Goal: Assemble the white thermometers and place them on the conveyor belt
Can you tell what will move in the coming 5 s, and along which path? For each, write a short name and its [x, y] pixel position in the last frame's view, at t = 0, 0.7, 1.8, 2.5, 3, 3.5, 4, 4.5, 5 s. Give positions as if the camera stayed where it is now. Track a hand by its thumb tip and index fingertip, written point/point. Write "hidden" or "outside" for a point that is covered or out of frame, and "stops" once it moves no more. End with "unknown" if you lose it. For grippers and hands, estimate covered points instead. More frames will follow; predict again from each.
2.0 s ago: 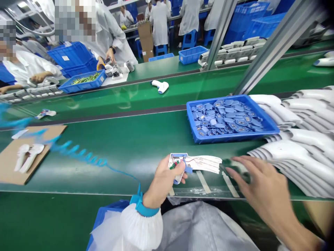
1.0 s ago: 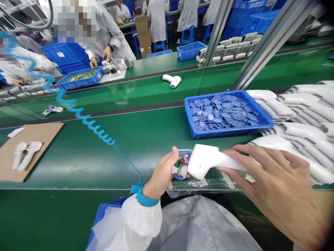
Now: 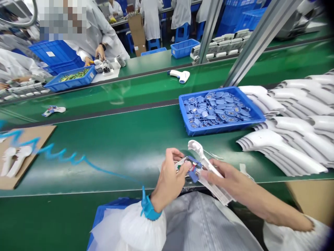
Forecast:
white thermometer body with wiring: [199, 174] [204, 176] [206, 171] [171, 181] [158, 176] [152, 175] [149, 151] [145, 135] [165, 132]
white thermometer cover shell: [205, 160] [205, 162] [201, 177] [174, 183] [163, 180] [158, 176] [151, 155] [147, 137] [168, 135]
left hand: [188, 162]/[183, 156] [185, 164]/[184, 165] [199, 181]/[189, 169] [173, 180]/[171, 163] [182, 182]/[171, 174] [183, 174]/[176, 169] [156, 159]/[152, 153] [156, 135]/[153, 140] [175, 142]/[174, 137]
right hand: [203, 168]/[201, 173] [198, 182]/[200, 172] [200, 182]/[195, 174] [186, 182]/[181, 182] [172, 163]/[173, 165] [164, 144]/[173, 160] [187, 110]/[186, 111] [191, 109]/[187, 109] [180, 128]/[174, 130]

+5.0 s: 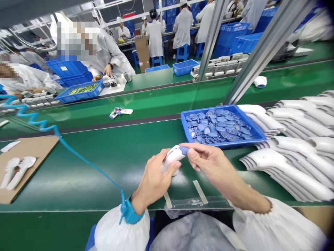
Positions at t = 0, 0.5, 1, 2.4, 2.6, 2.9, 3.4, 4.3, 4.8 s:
white thermometer body with wiring: [172, 156] [183, 166] [181, 177] [137, 97] stops
white thermometer cover shell: [174, 159] [184, 168] [182, 177] [137, 97] stops
small blue battery cap: [184, 150] [194, 164] hidden hidden hidden hidden hidden hidden hidden
white thermometer body with wiring: [121, 112] [121, 112] [121, 112] [156, 106] [156, 108] [180, 147] [190, 177] [200, 189] [193, 184]
left hand: [179, 161]/[178, 155] [183, 171]/[183, 165] [174, 159]/[170, 171] [154, 108]/[149, 108] [153, 110]/[150, 110] [175, 152]/[168, 146] [177, 171]/[175, 161] [193, 183]/[187, 181] [182, 172]/[189, 180]
right hand: [185, 149]/[178, 148] [186, 165]/[183, 162] [185, 181]/[182, 178] unknown

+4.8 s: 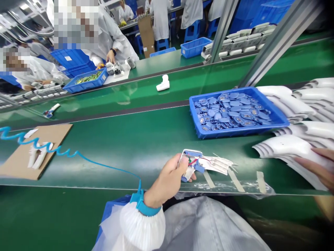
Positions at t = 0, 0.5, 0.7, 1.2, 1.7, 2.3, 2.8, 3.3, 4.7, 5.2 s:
white thermometer body with wiring: [202, 164] [203, 165] [188, 165] [189, 172] [198, 169] [190, 170] [197, 163] [190, 163] [187, 171] [178, 160]
white thermometer cover shell: [292, 146] [292, 146] [292, 146] [292, 146] [292, 146] [292, 146] [292, 146] hidden [189, 175] [183, 163]
left hand: [189, 156]/[195, 164] [201, 167]/[197, 165] [197, 169]/[198, 167] [200, 175]/[198, 173] [197, 163]/[198, 169] [203, 172]/[201, 172] [192, 160]/[193, 162] [192, 158]/[195, 156] [198, 180]/[189, 171] [186, 168]/[177, 165]

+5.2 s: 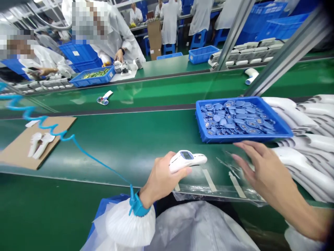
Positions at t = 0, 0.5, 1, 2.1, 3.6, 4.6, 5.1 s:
white thermometer body with wiring: [187, 159] [184, 167] [188, 163] [187, 157] [200, 143] [206, 176] [197, 171]
white thermometer cover shell: [187, 164] [184, 170] [189, 166] [188, 160] [202, 146] [207, 176] [199, 169]
small blue battery cap: hidden hidden hidden hidden [245, 125] [247, 173] [248, 191]
left hand: [190, 168]/[181, 165] [191, 172]/[190, 166] [196, 169]/[188, 165] [192, 165]/[185, 159] [197, 154]/[195, 144] [189, 147]/[183, 166] [173, 147]/[177, 159]
right hand: [228, 153]/[226, 146] [181, 142]/[189, 163] [189, 136]/[190, 155] [187, 129]/[193, 148] [204, 143]/[197, 137] [199, 179]/[197, 174] [195, 166]/[195, 180]

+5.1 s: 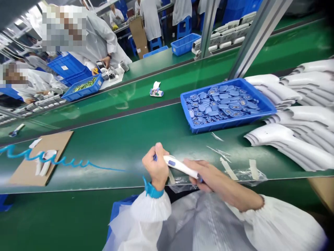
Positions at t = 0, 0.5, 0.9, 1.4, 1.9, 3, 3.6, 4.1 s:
white thermometer body with wiring: [176, 165] [181, 161] [183, 163] [127, 65] [185, 82] stops
white thermometer cover shell: [177, 162] [182, 159] [184, 161] [127, 65] [185, 82] stops
small blue battery cap: [200, 178] [192, 170] [183, 171] hidden hidden [176, 77] stops
white thermometer body with wiring: [157, 90] [157, 90] [157, 90] [157, 90] [182, 64] [192, 160] [189, 160] [182, 161]
left hand: [160, 145]/[167, 155] [183, 148]/[174, 148] [179, 161]/[176, 157] [154, 90]/[148, 91] [180, 66]/[180, 69] [190, 163]/[191, 160] [192, 159]/[190, 160] [193, 167]/[190, 165]
right hand: [185, 160]/[187, 173] [182, 166]/[176, 163] [186, 168]/[180, 159] [225, 161]/[219, 149] [246, 160]/[240, 149] [201, 160]/[198, 168] [241, 148]/[238, 145] [196, 160]/[180, 158]

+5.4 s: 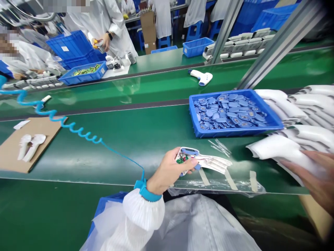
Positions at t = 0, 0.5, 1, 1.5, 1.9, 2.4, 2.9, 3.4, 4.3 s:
white thermometer body with wiring: [200, 161] [193, 165] [184, 164] [186, 163] [188, 162] [168, 143] [162, 141] [181, 141] [186, 162]
white thermometer cover shell: hidden [196, 161] [183, 169] [187, 167] [190, 165] [169, 146] [165, 143] [182, 145] [187, 162]
small blue battery cap: hidden hidden hidden hidden hidden hidden [197, 132] [191, 139] [205, 175]
left hand: [201, 159]/[196, 155] [199, 162]/[195, 160] [192, 171]/[196, 168] [191, 171]/[191, 161] [196, 169]/[191, 165] [159, 152]/[159, 145] [171, 142]/[165, 142] [186, 148]/[181, 146] [179, 141]/[175, 154]

